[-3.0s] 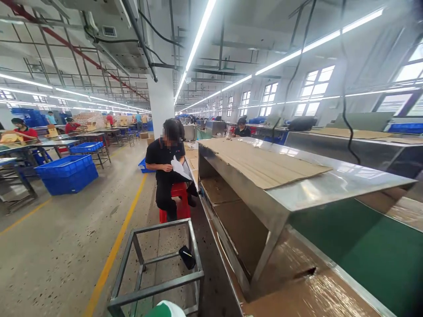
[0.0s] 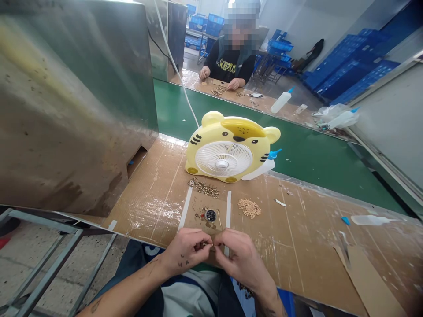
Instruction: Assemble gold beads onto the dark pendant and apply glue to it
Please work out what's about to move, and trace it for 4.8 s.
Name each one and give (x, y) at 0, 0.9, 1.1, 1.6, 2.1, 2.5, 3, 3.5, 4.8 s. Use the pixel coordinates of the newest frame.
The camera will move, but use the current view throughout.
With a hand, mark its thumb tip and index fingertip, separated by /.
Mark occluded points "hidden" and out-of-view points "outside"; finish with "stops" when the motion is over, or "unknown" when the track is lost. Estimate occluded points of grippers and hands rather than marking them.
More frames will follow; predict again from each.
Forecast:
small dark metal pendant: (213, 245) (203, 224) (199, 216) (196, 218) (197, 220) (202, 220) (214, 227) (217, 231) (216, 235)
left hand: (209, 246)/(212, 250) (203, 225)/(205, 231) (197, 215)/(201, 221) (196, 216)/(198, 217) (197, 219)/(197, 220) (202, 218)/(203, 218) (213, 225)/(214, 222) (216, 229)/(217, 226) (218, 233)/(218, 235)
right hand: (218, 246)/(218, 252) (222, 227)/(221, 232) (220, 214)/(220, 219) (215, 214)/(215, 218) (214, 214)/(215, 219) (216, 215)/(217, 219) (218, 226)/(220, 230) (220, 232)/(221, 237) (216, 233)/(220, 237)

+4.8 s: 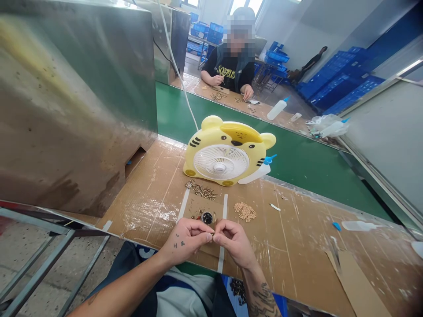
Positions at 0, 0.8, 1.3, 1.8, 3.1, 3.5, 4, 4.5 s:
small dark metal pendant: hidden hidden (170, 179) (177, 200) (208, 229) (225, 246) (222, 244) (220, 242)
small gold bead: hidden hidden hidden hidden (235, 230) (227, 247) hidden hidden
left hand: (215, 235)/(215, 238) (186, 183)/(185, 181) (165, 183)/(168, 177) (174, 203)/(176, 198) (206, 229)/(207, 229) (227, 246)/(228, 250) (225, 247)/(224, 248) (221, 241)/(220, 246)
right hand: (212, 235)/(216, 239) (245, 237)/(244, 243) (246, 219)/(245, 224) (237, 219)/(233, 220) (235, 229)/(234, 233) (229, 248)/(227, 250) (224, 247)/(222, 246) (222, 244)/(221, 244)

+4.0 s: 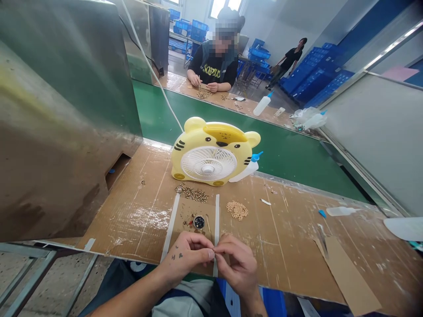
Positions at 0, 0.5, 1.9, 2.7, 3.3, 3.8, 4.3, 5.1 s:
small dark metal pendant: (213, 251) (211, 249) (204, 246) (181, 227) (182, 228) (193, 228) (198, 234) (197, 235)
left hand: (216, 254)/(216, 255) (212, 248)/(212, 253) (199, 247)/(204, 253) (179, 230)/(183, 229) (179, 230)/(184, 230) (192, 230)/(193, 227) (197, 234)/(197, 231) (199, 234)/(198, 234)
right hand: (216, 253)/(213, 254) (213, 251)/(212, 252) (208, 246)/(208, 252) (204, 222)/(203, 226) (203, 221)/(202, 226) (202, 227)/(203, 234) (204, 235)/(203, 241) (204, 236)/(203, 242)

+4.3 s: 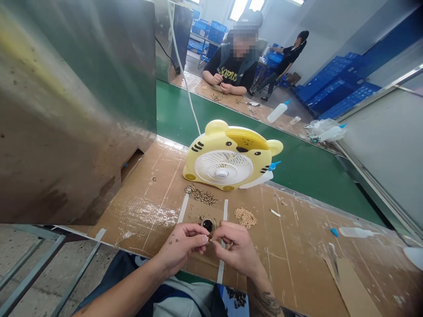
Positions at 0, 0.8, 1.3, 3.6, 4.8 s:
small dark metal pendant: (210, 238) (208, 239) (208, 231) (214, 222) (221, 236)
small gold bead: (211, 240) (210, 240) (217, 233) (235, 218) (222, 237)
left hand: (209, 238)/(208, 234) (211, 239)/(208, 238) (209, 230)/(208, 226) (218, 221)/(214, 222) (225, 238)/(222, 240)
right hand: (215, 240)/(214, 246) (214, 240)/(213, 246) (221, 233)/(221, 239) (239, 218)/(230, 221) (223, 236)/(221, 240)

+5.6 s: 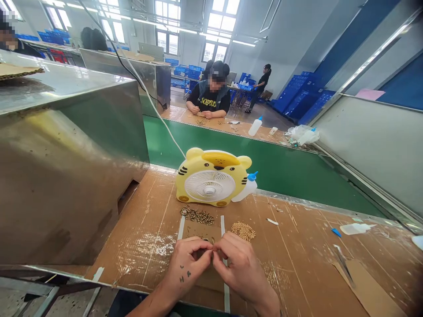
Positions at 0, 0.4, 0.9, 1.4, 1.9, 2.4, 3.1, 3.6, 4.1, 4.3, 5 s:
small dark metal pendant: (213, 249) (187, 236) (183, 238) (182, 237) (189, 239) (194, 244) (196, 242) (197, 241) hidden hidden hidden
left hand: (210, 252)/(216, 257) (189, 237)/(187, 235) (183, 239)/(184, 237) (182, 239)/(183, 237) (188, 239)/(189, 239) (194, 244)/(196, 244) (195, 241)/(197, 243) (196, 239)/(199, 238) (187, 228)/(189, 217) (186, 222)/(189, 209) (181, 222)/(193, 209)
right hand: (218, 249)/(219, 259) (214, 241)/(215, 248) (211, 245)/(210, 250) (211, 245)/(210, 250) (209, 241)/(209, 247) (200, 242)/(200, 249) (200, 242)/(200, 248) (202, 241)/(202, 246) (215, 223)/(215, 226) (224, 218)/(224, 220) (240, 188)/(248, 185)

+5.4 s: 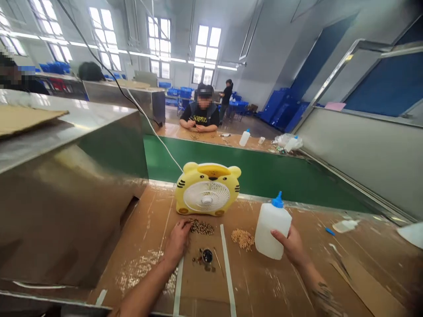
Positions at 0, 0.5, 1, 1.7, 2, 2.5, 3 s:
white glue bottle with blue nozzle: (272, 229) (253, 289) (252, 292) (251, 288) (252, 289) (253, 289) (248, 292)
right hand: (270, 229)/(271, 221) (252, 300)/(240, 278) (251, 302)/(243, 284) (251, 297)/(243, 282) (252, 301)/(243, 282) (252, 301)/(243, 281) (248, 306)/(238, 278)

